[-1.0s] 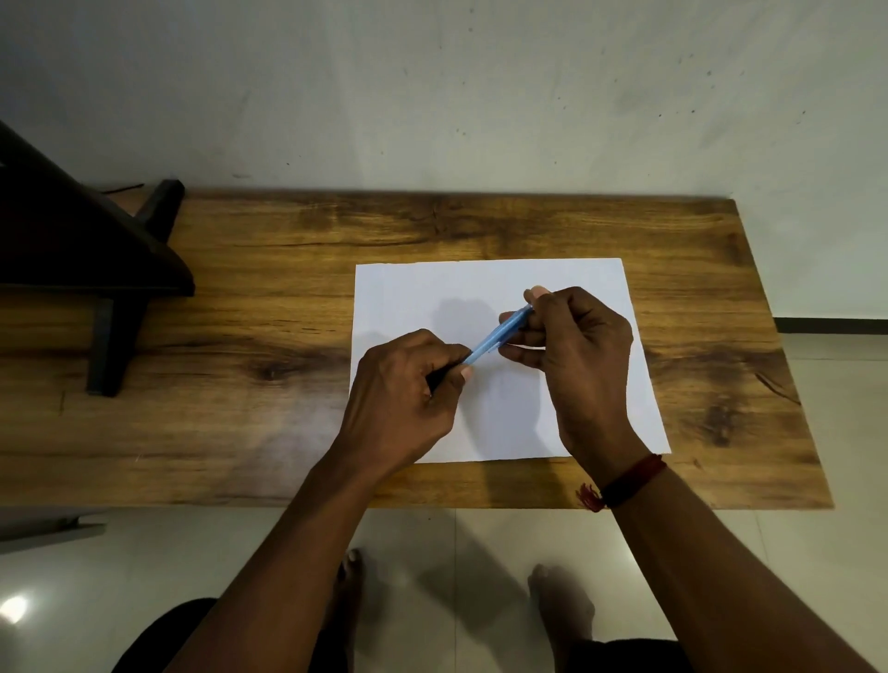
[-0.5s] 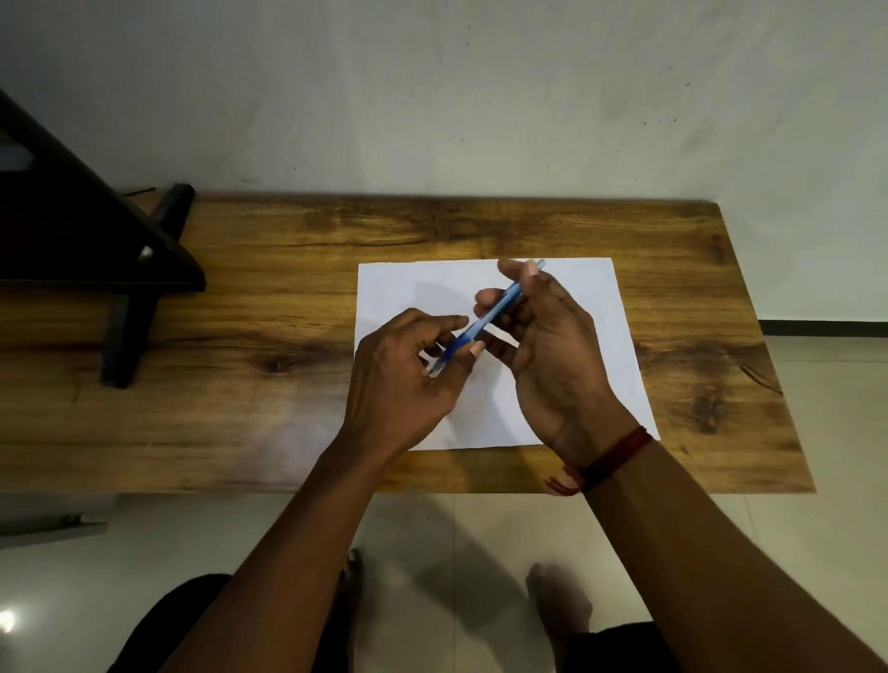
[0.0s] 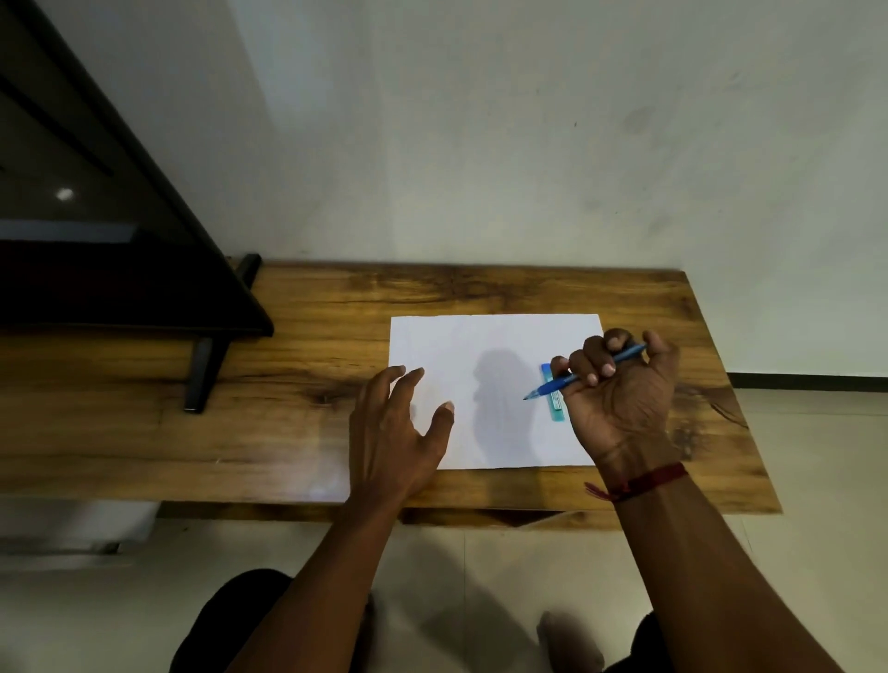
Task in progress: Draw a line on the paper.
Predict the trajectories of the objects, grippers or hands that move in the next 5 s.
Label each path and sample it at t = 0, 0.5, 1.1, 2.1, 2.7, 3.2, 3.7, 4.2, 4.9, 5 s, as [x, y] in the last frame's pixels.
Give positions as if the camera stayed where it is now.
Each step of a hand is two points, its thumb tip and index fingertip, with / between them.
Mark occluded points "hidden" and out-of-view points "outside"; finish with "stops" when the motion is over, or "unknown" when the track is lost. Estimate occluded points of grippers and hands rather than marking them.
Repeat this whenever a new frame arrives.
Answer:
blue pen: [587, 372] [581, 377] [567, 358] [576, 358] [582, 352] stops
left hand: [448, 405]/[421, 372] [432, 427]/[399, 379] [439, 424]/[404, 378] stops
right hand: [640, 327]/[611, 346] [636, 341]/[604, 346] [621, 320]/[591, 320] [622, 316]/[599, 343] [637, 311]/[602, 337] [626, 309]/[597, 336] stops

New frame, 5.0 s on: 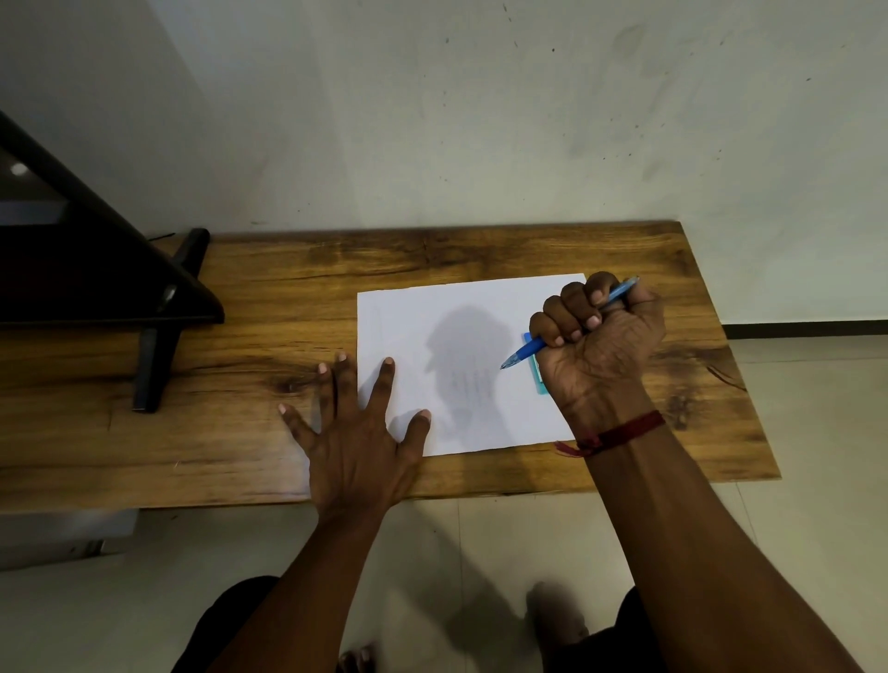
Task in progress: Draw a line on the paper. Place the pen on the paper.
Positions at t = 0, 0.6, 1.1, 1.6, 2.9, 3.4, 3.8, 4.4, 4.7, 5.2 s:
blue pen: [569, 323] [569, 322] [570, 322] [574, 320] [573, 320] [586, 320] [585, 321] [491, 315] [471, 346] [465, 362]
right hand: [620, 278]/[593, 306] [625, 268]/[592, 304] [624, 267]/[597, 302] [627, 272]/[601, 301] [635, 264]/[605, 299] [650, 266]/[616, 302] [652, 264]/[614, 301] [479, 294]/[482, 282] [446, 332]/[463, 322] [444, 340]/[465, 329]

